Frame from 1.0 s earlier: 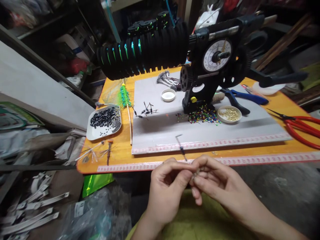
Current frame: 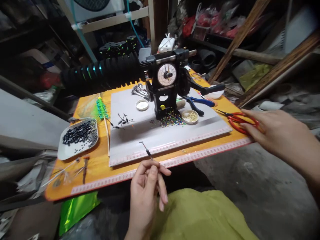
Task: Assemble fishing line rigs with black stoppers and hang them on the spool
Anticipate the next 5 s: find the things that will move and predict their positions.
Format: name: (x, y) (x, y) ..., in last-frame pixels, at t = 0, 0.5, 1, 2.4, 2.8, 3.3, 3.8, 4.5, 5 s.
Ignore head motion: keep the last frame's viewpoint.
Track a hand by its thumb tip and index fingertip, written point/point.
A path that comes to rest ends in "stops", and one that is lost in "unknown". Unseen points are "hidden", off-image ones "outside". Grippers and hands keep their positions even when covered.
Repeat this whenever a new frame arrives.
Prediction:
red-handled scissors: (240, 121) (201, 195) (173, 202) (203, 131) (203, 131) (203, 131) (203, 131) hidden hidden
fishing line rig with black stoppers: (149, 153) (141, 157) (140, 158) (144, 158) (140, 156) (132, 151) (138, 158) (136, 158) (139, 157)
left hand: (157, 164)/(159, 166) (146, 171)/(158, 175) (143, 173)/(157, 181) (156, 185)/(161, 190) (144, 167)/(140, 155) (165, 197)/(163, 208) (152, 182)/(167, 189) (153, 185)/(172, 199) (149, 179)/(167, 189)
right hand: (240, 122)/(239, 116) (196, 204)/(178, 183) (177, 210)/(165, 208) unknown

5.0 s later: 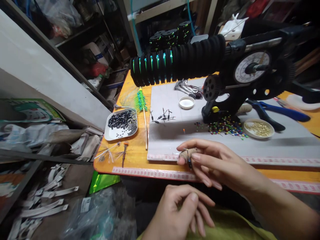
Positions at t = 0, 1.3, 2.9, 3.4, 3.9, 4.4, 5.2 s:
fishing line rig with black stoppers: (190, 162) (175, 124) (170, 153) (172, 150) (174, 148) (176, 145) (174, 148)
left hand: (197, 191)/(212, 208) (167, 103)/(166, 102) unknown
right hand: (188, 156)/(178, 152) (196, 147)/(191, 136) (169, 199)/(162, 198) unknown

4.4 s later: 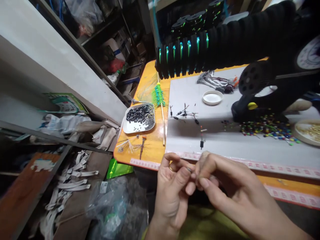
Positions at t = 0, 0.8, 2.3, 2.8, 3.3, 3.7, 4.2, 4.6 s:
fishing line rig with black stoppers: (202, 143) (200, 146) hidden hidden (199, 132) (213, 133) (215, 135) (207, 136)
tiny gold swivel: hidden hidden hidden hidden outside (280, 167) (228, 191) (228, 197)
left hand: (191, 165)/(178, 158) (194, 170)/(182, 160) unknown
right hand: (199, 178)/(204, 193) (202, 184)/(211, 201) unknown

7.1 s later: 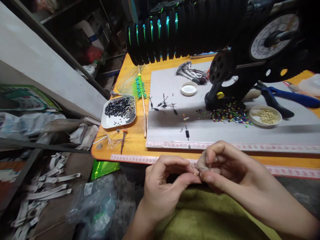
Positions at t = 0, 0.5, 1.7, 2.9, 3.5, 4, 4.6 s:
fishing line rig with black stoppers: (187, 134) (183, 134) (195, 134) (170, 127) (181, 129) (179, 123) (178, 127)
left hand: (198, 178)/(188, 166) (198, 178)/(216, 170) (214, 157)/(232, 140) (188, 143)/(191, 145) (201, 147)/(203, 150) (195, 139)/(193, 144) (192, 145)/(197, 142)
right hand: (197, 174)/(206, 168) (193, 169)/(202, 160) unknown

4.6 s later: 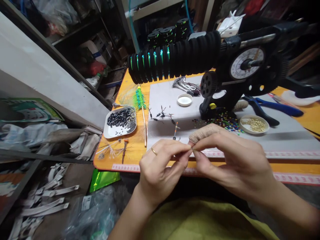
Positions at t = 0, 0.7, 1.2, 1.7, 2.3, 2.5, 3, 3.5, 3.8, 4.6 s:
fishing line rig with black stoppers: (174, 137) (180, 136) (172, 141) (174, 143) (176, 140) (182, 141) (181, 143) (176, 141) (182, 132) (196, 135)
tiny gold swivel: hidden (187, 150) hidden hidden (189, 159) (190, 161) (191, 159) hidden hidden hidden
left hand: (188, 154)/(192, 151) (189, 150)/(183, 153) (182, 157)/(183, 156) (185, 159)/(191, 158) (187, 160)/(186, 161) (188, 160)/(187, 161) (191, 160)/(190, 161) (184, 157)/(188, 154) (179, 155)/(186, 151) (185, 151)/(188, 153)
right hand: (196, 150)/(195, 156) (195, 152)/(188, 150) (198, 150)/(197, 154) (199, 156)/(198, 161) (192, 159)/(189, 162) (191, 158)/(189, 164) (201, 160)/(190, 159) (200, 157)/(197, 158) (199, 154)/(197, 154) (205, 153)/(203, 150)

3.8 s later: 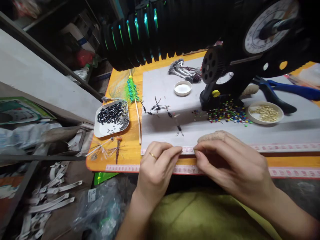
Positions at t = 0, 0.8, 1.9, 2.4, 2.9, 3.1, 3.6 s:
fishing line rig with black stoppers: (179, 128) (196, 130) (203, 127) (205, 127) (197, 124) (193, 133) (182, 148)
left hand: (176, 154)/(184, 150) (183, 149)/(187, 151) (181, 146)/(185, 148) (180, 146)/(184, 149) (181, 148)/(187, 149) (192, 171)/(203, 171) (201, 152)/(206, 160)
right hand: (200, 152)/(197, 154) (206, 150)/(204, 147) (219, 147)/(218, 146) (218, 147)/(218, 147) (220, 148)/(220, 146) (221, 162)/(222, 169) (216, 194)/(219, 204)

